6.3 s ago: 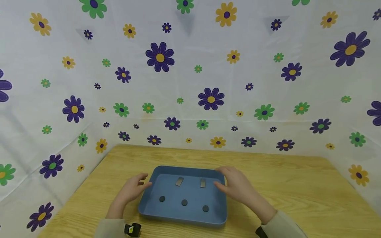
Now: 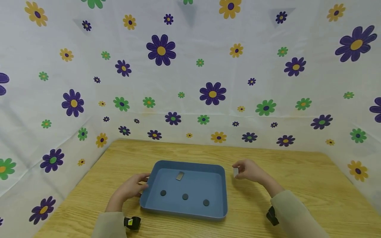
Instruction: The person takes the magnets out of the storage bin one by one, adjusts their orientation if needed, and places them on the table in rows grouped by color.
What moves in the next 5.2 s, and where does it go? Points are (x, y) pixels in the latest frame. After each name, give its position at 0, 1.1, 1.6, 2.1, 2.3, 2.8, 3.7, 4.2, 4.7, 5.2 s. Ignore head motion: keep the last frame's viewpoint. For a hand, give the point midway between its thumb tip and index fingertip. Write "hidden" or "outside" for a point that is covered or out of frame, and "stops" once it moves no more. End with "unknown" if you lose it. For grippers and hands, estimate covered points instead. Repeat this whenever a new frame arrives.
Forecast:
right hand: (233, 171) (236, 178) (236, 178) (235, 178) (234, 177) (236, 178) (234, 167) (224, 164) (210, 159) (196, 158)

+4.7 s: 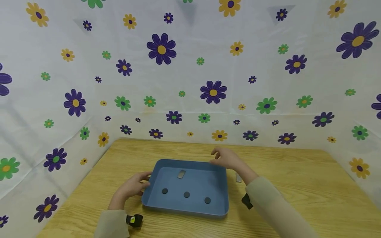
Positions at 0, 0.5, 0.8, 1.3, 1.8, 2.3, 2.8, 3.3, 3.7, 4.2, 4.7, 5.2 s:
right hand: (211, 157) (197, 156) (191, 158) (186, 162) (184, 166) (181, 171) (180, 176) (182, 175) (182, 174) (183, 176) stops

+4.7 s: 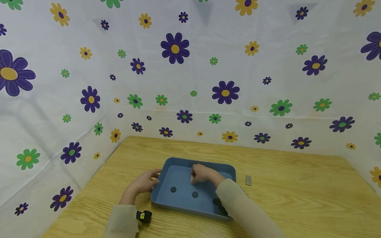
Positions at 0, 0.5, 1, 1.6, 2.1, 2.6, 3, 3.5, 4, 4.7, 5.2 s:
silver rectangular magnet: (192, 177) (192, 178) (194, 175) (194, 171) (201, 165) (220, 165) (239, 169) (263, 173) (273, 178) (276, 182) (277, 183)
right hand: (194, 179) (193, 178) (193, 175) (194, 170) (200, 165) (219, 165) (237, 169) (259, 172) (270, 177) (275, 180) (276, 182)

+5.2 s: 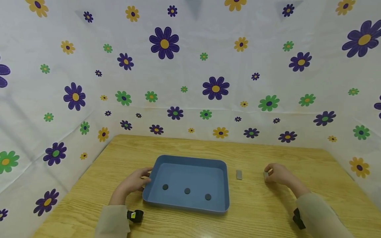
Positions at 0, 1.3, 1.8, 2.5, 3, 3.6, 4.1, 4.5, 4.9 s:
black round magnet: (208, 197) (208, 197) (208, 197) (208, 197) (208, 197) (208, 197) (208, 196) (209, 190) (216, 187)
right hand: (265, 175) (262, 169) (242, 171) (217, 180) (209, 187) (208, 193) (208, 195) (208, 190) (215, 188)

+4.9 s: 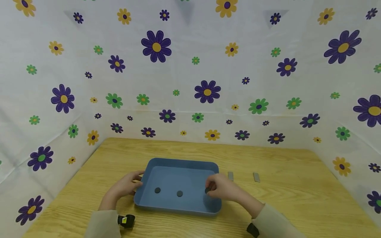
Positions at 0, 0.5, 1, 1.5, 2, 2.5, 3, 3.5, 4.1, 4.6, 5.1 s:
black round magnet: (208, 189) (222, 191) (226, 193) (226, 196) (225, 197) (226, 198) (226, 198) (226, 198) hidden hidden hidden
right hand: (207, 190) (221, 191) (226, 192) (227, 195) (225, 196) (225, 194) (222, 186) (208, 184) (189, 183) (182, 183) (180, 187)

